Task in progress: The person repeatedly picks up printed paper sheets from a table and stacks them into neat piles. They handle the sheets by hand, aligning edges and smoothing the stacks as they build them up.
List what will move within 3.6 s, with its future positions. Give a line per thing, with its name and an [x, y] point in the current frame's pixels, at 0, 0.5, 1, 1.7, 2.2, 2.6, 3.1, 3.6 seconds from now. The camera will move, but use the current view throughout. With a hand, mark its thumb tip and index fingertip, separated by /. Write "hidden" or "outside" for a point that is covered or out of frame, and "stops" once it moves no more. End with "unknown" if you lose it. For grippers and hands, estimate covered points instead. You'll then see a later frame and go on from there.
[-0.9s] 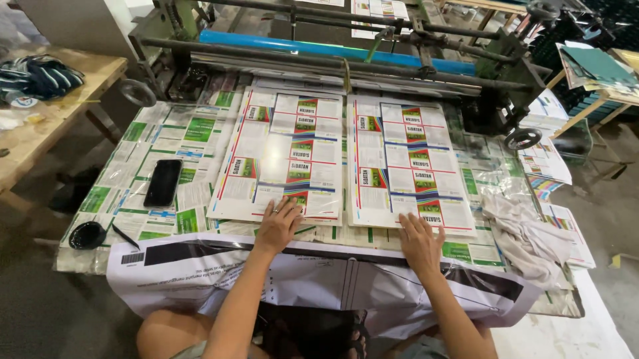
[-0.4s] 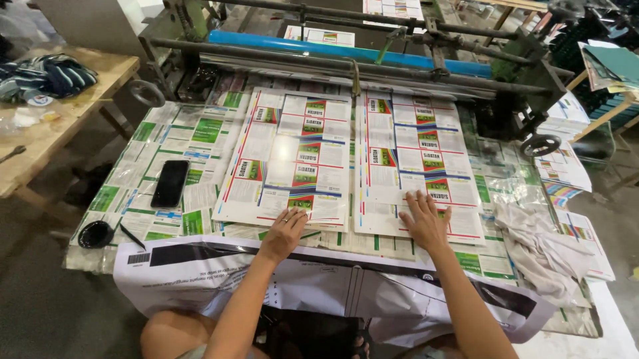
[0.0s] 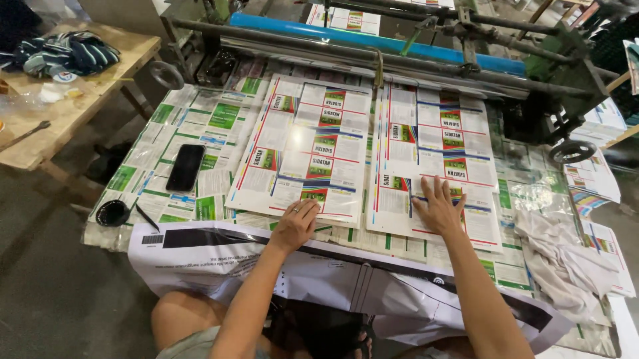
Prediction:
printed paper sheet: [434, 145] [435, 25] stops
printed paper sheet: [307, 148] [312, 148] [312, 143] [316, 116] [323, 89] stops
printed paper sheet: [435, 225] [439, 194] [441, 175] [440, 161] [441, 160] [441, 165] [439, 163] [434, 147]
left hand: [314, 219]/[318, 205] [309, 202]/[310, 198] [306, 213]/[311, 201] [319, 178]/[323, 167] [322, 222]/[318, 198] [319, 224]/[316, 207] [316, 218]/[316, 211] [310, 220]/[314, 210]
right hand: [413, 200]/[424, 177] [425, 240]/[419, 222] [428, 234]/[427, 220] [429, 233]/[429, 216] [445, 228]/[439, 216] [426, 238]/[426, 221] [423, 238]/[423, 220] [415, 211]/[425, 190]

